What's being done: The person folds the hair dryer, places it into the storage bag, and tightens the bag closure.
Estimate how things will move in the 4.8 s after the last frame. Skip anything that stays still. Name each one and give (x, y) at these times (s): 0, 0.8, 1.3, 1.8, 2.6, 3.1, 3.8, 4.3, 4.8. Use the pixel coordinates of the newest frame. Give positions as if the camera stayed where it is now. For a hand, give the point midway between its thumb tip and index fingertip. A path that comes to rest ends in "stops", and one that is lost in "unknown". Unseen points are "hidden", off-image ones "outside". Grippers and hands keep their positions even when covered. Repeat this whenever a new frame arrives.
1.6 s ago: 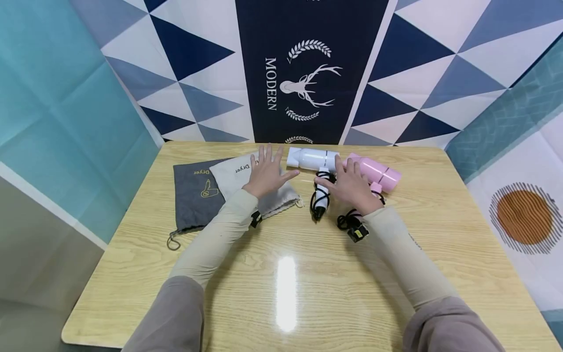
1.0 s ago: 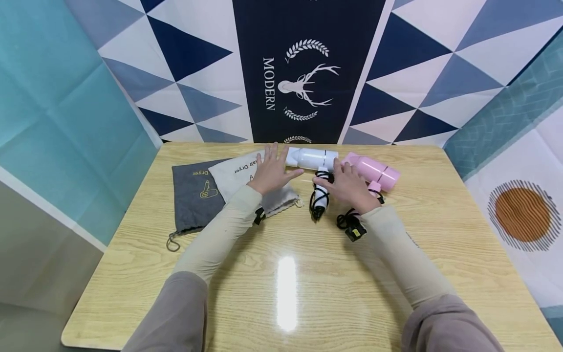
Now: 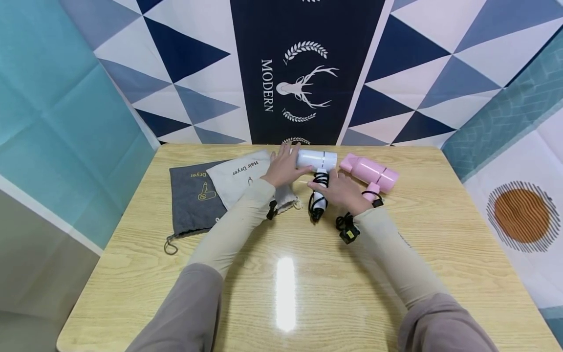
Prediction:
white hair dryer with black cord: (318, 165) (318, 165) (319, 165) (320, 165) (317, 160) (318, 160) (316, 160) (314, 172) (309, 174)
left hand: (316, 155) (322, 156) (320, 158) (318, 159) (315, 153) (314, 154) (309, 157) (307, 170) (303, 173)
right hand: (330, 174) (327, 194) (327, 198) (326, 197) (326, 192) (331, 193) (331, 193) (334, 200) (332, 201)

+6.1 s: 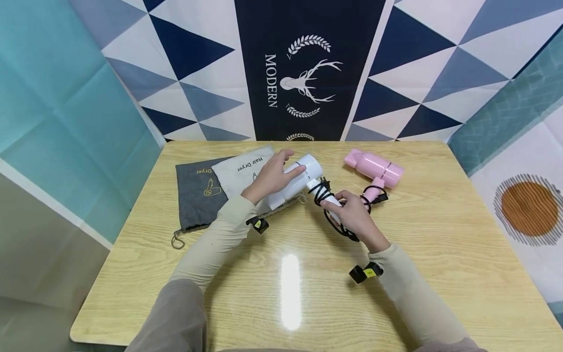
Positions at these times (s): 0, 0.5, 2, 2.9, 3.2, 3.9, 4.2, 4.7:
white hair dryer with black cord: (304, 178) (301, 182) (298, 186) (300, 192) (295, 185) (298, 186) (295, 187) (292, 186)
left hand: (308, 159) (308, 164) (307, 170) (301, 171) (297, 165) (303, 167) (300, 168) (297, 167)
right hand: (335, 203) (334, 206) (331, 203) (332, 196) (329, 192) (331, 198) (329, 198) (325, 196)

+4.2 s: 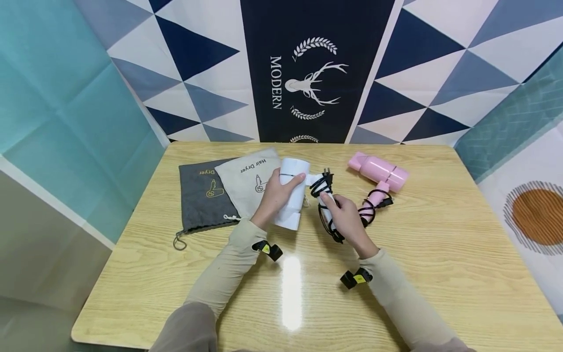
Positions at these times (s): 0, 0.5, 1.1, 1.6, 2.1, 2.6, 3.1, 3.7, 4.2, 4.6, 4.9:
white hair dryer with black cord: (299, 190) (295, 189) (302, 192) (308, 190) (306, 190) (303, 185) (303, 185) (306, 188) (310, 189) (315, 190) (318, 190)
left hand: (304, 171) (301, 169) (305, 172) (309, 168) (308, 168) (304, 164) (301, 164) (305, 169) (305, 172) (301, 178) (299, 188)
right hand: (334, 202) (329, 200) (329, 200) (334, 196) (332, 193) (327, 186) (325, 194) (330, 196) (335, 197) (340, 197) (342, 197)

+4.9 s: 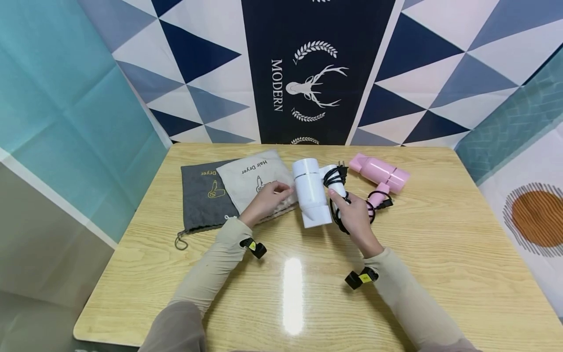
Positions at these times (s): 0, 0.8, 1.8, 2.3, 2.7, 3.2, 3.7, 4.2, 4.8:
white hair dryer with black cord: (318, 191) (318, 194) (316, 197) (316, 198) (317, 200) (315, 200) (315, 202) stops
left hand: (300, 188) (288, 206) (283, 211) (283, 211) (283, 211) (283, 210) (285, 206) (285, 200) (288, 192)
right hand: (342, 198) (344, 201) (341, 202) (341, 202) (340, 202) (339, 203) (338, 204) (339, 206) (339, 210)

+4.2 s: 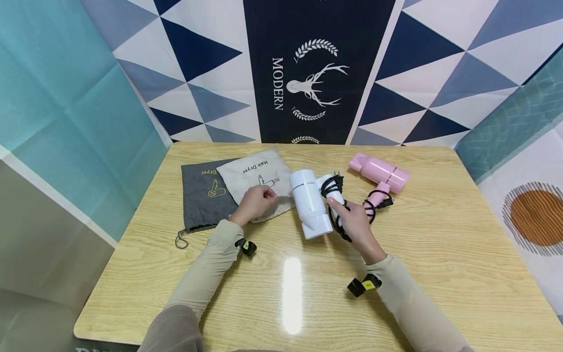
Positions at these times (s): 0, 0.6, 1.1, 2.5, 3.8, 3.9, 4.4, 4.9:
white hair dryer with black cord: (316, 201) (315, 205) (312, 209) (296, 217) (290, 216) (290, 214) (294, 209) (294, 210)
light grey drawstring bag: (259, 184) (260, 183) (261, 181) (268, 179) (269, 180) (269, 181) (275, 182) (276, 182)
left hand: (285, 199) (288, 191) (289, 182) (304, 177) (304, 180) (302, 182) (297, 195) (297, 197)
right hand: (339, 204) (340, 209) (337, 212) (317, 220) (311, 214) (312, 213) (316, 207) (318, 213)

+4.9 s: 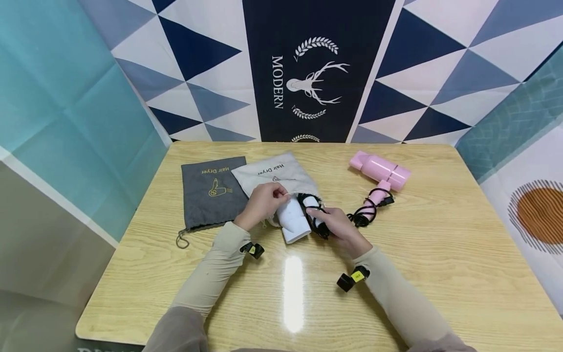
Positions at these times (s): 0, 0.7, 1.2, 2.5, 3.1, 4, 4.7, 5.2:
white hair dryer with black cord: (295, 209) (296, 208) (298, 206) (306, 203) (304, 209) (306, 206) (304, 210) (301, 209)
left hand: (297, 196) (299, 195) (303, 197) (317, 193) (316, 199) (313, 199) (306, 201) (301, 202)
right hand: (318, 213) (327, 215) (327, 207) (323, 197) (315, 199) (322, 191) (321, 191) (327, 192)

